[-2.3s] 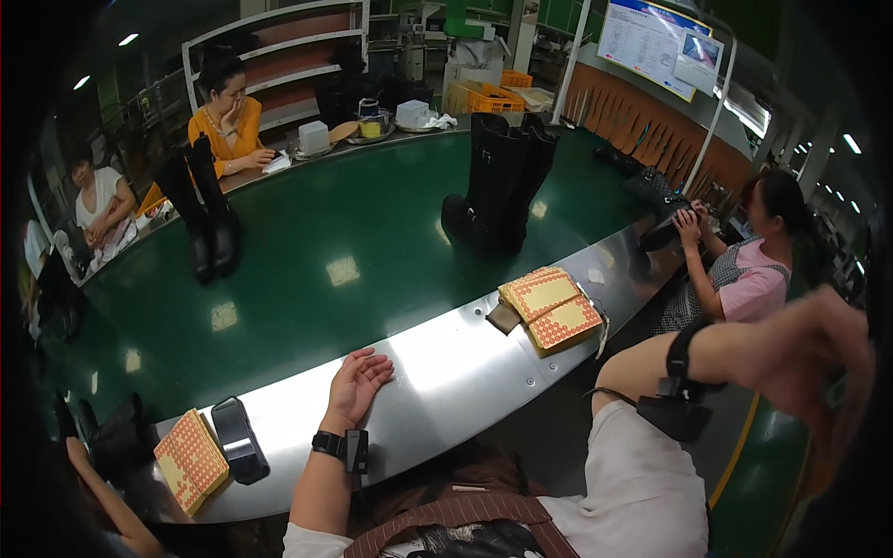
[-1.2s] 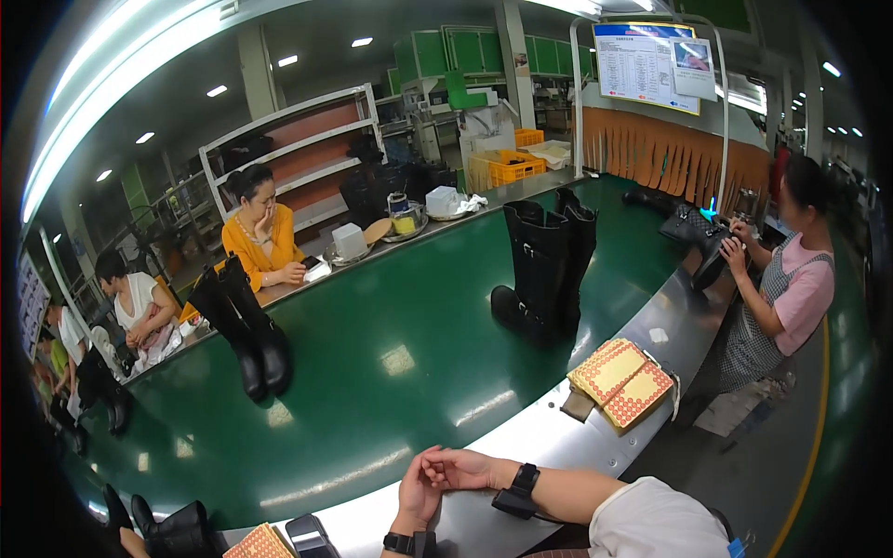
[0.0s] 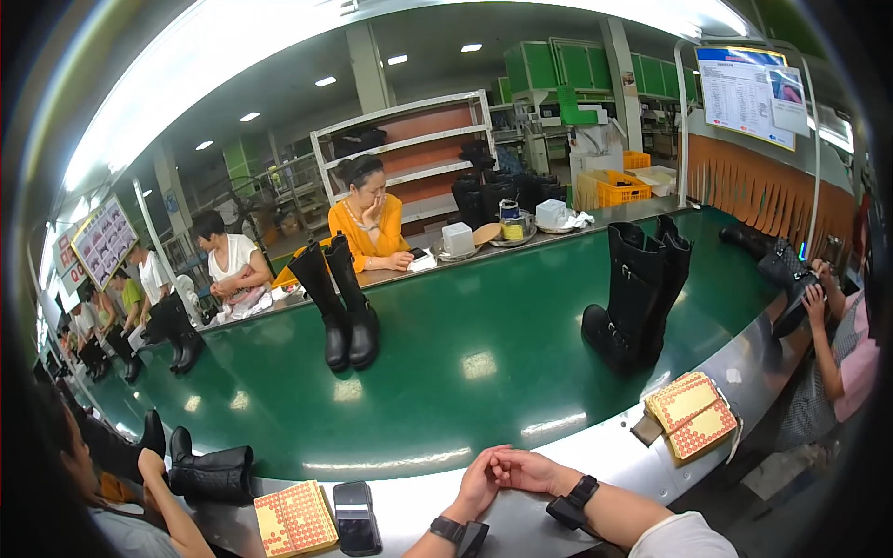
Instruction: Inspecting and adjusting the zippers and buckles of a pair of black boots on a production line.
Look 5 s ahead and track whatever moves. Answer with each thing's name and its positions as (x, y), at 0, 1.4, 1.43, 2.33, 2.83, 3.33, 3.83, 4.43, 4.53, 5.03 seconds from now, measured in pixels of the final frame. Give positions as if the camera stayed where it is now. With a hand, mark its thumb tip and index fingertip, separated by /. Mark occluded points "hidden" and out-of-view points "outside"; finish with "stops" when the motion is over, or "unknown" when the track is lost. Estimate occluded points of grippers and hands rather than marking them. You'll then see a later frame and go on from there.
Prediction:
left hand: (488, 452)/(507, 447) (486, 454)/(504, 449) (488, 454)/(505, 449) (495, 450)/(514, 445) (499, 448)/(515, 446) (507, 451)/(525, 446) (506, 452)/(525, 447) (505, 455)/(524, 448) (505, 456)/(523, 449) (488, 449)/(512, 449)
right hand: (499, 453)/(494, 464) (495, 457)/(491, 468) (496, 457)/(493, 468) (505, 453)/(503, 465) (511, 448)/(511, 462) (511, 447)/(517, 463) (511, 448)/(518, 464) (510, 451)/(517, 465) (509, 453)/(516, 467) (495, 454)/(495, 469)

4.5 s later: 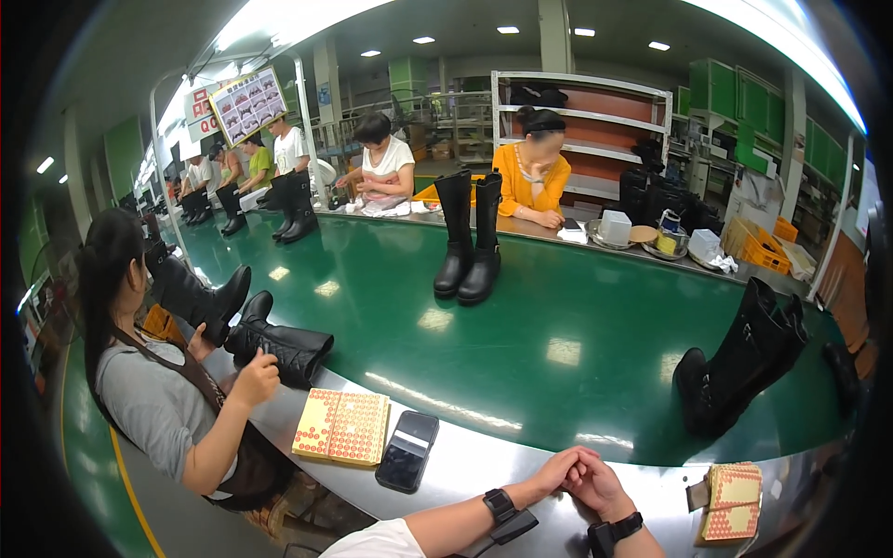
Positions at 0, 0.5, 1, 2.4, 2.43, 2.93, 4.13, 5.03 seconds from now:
tall black buckled boot: (734, 359) (734, 359) (730, 365) (559, 439) (566, 444) (563, 483) (521, 420) (519, 415)
tall black buckled boot: (779, 346) (779, 346) (761, 376) (727, 482) (730, 483) (737, 477) stops
left hand: (578, 453)/(596, 455) (570, 439)/(588, 450) (576, 444)/(588, 452) (566, 516)/(530, 447) (567, 529)/(520, 446) outside (538, 523)/(535, 499) (527, 511)/(525, 493)
right hand: (584, 452)/(584, 468) (579, 447)/(570, 461) (762, 354)/(785, 342) (762, 492)/(779, 476) (758, 504)/(779, 485) (596, 447)/(602, 424) (551, 502)/(551, 510) (551, 499)/(546, 513)

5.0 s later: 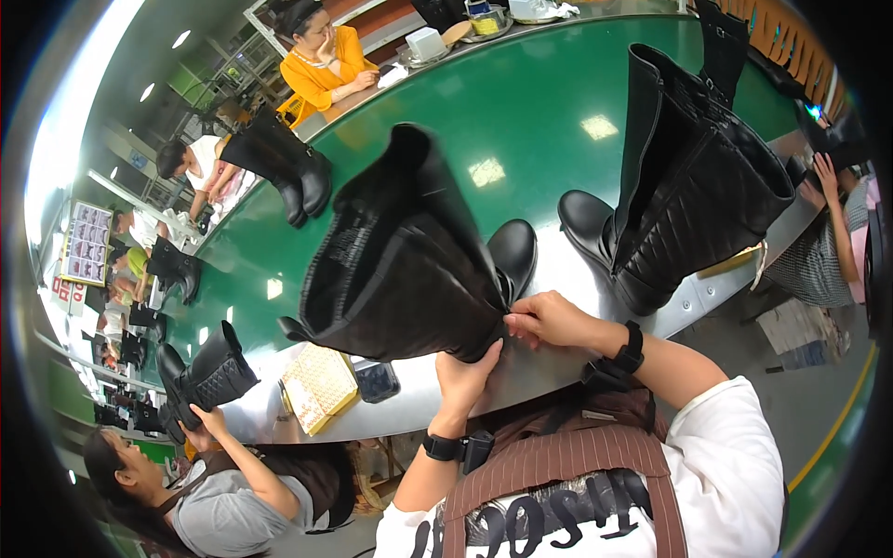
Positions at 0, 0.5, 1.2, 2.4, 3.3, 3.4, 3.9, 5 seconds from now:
tall black buckled boot: (679, 188) (679, 188) (679, 188) (679, 188) (683, 180) (702, 191) (709, 190) (670, 198)
left hand: (497, 343)/(483, 328) (498, 345)/(476, 325) (498, 341)/(474, 319) (510, 385)/(482, 390) (635, 288)/(633, 310) (643, 295)/(642, 318) (694, 240)/(688, 289) (506, 338)/(490, 307)
right hand: (507, 318)/(517, 333) (474, 294)/(485, 295) (481, 306)/(493, 282) (680, 288)/(734, 222) (656, 295)/(661, 269) (665, 301)/(670, 274) (664, 306)/(672, 267) (625, 319)/(628, 274)

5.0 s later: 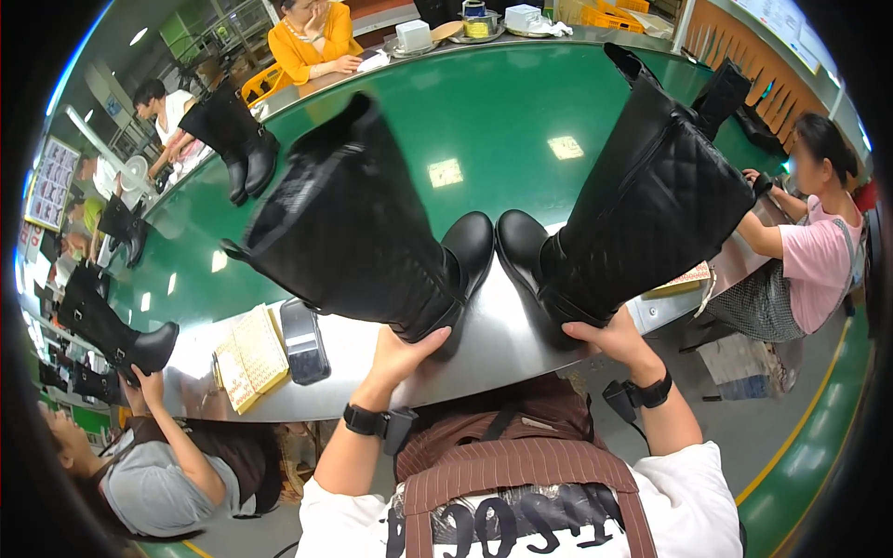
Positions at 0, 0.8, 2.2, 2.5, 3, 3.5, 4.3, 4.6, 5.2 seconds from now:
tall black buckled boot: (370, 240) (304, 226) (410, 237) (380, 127) (366, 137) (367, 131) (359, 137) (358, 134) (372, 129)
tall black buckled boot: (628, 216) (554, 177) (543, 243) (474, 119) (458, 122) (459, 118) (471, 117) (475, 114) (463, 119)
left hand: (445, 331)/(433, 299) (418, 253)/(410, 230) (377, 244)/(424, 231) (369, 241)/(402, 221) (364, 240)/(393, 221) (363, 236)/(392, 217) (364, 244)/(382, 224) (368, 242)/(376, 227) (367, 241)/(404, 222)
right hand: (567, 327)/(574, 284) (475, 255)/(468, 235) (499, 215)/(472, 219) (514, 204)/(481, 206) (519, 200)/(497, 199) (519, 194)/(495, 195) (522, 202)/(503, 199) (522, 202)/(509, 199) (519, 202)/(491, 203)

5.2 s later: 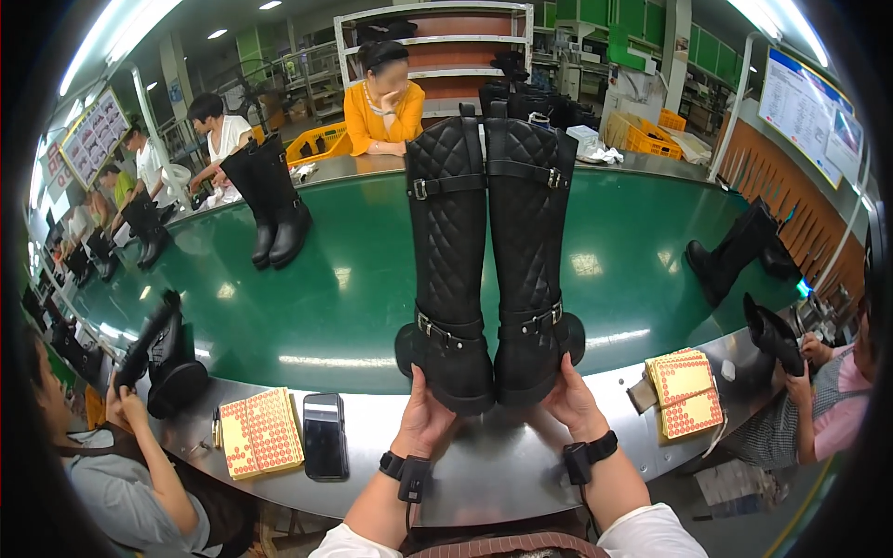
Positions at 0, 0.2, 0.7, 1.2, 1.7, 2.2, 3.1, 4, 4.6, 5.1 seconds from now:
tall black buckled boot: (449, 265) (467, 278) (488, 292) (483, 296) (480, 295) (423, 284) (543, 328) (512, 224) (502, 202) (480, 174)
tall black buckled boot: (529, 262) (522, 277) (549, 298) (549, 284) (540, 310) (478, 277) (612, 347) (478, 231) (463, 213) (446, 178)
left hand: (412, 365)/(448, 350) (422, 365)/(476, 358) (438, 373)/(479, 360) (442, 376)/(480, 364) (434, 376)/(471, 360) (410, 364)/(448, 353) (510, 401)/(535, 392) (441, 385)/(445, 380) (443, 389)/(446, 384) (441, 397)/(447, 393)
right hand: (566, 354)/(537, 348) (545, 364)/(522, 353) (564, 346)/(571, 327) (496, 257)/(538, 272) (519, 238)/(534, 260) (515, 362)/(507, 331) (570, 417)/(566, 385) (479, 287)/(501, 245) (475, 303)/(499, 274) (457, 254)/(471, 232)

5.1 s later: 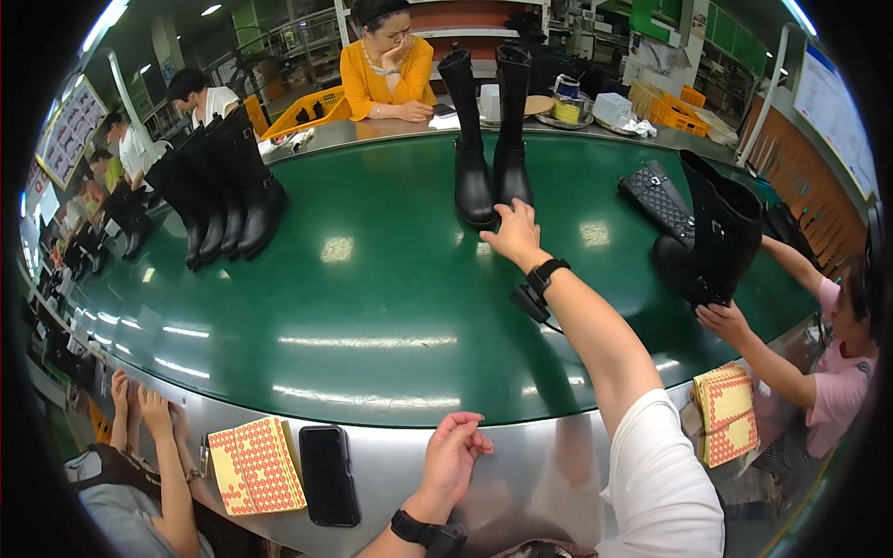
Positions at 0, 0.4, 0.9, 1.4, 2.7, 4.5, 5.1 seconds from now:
left hand: (469, 424)/(476, 418) (466, 402)/(474, 397) (505, 395)/(514, 390) (521, 403)/(529, 396) (544, 415)/(560, 407) (526, 405)/(544, 427) (503, 404)/(530, 430)
right hand: (483, 236)/(499, 210) (592, 372)/(575, 367) (559, 369)/(552, 384) (548, 383)/(544, 404) (552, 395)/(559, 429) (536, 413)/(559, 450) (518, 421)/(544, 450)

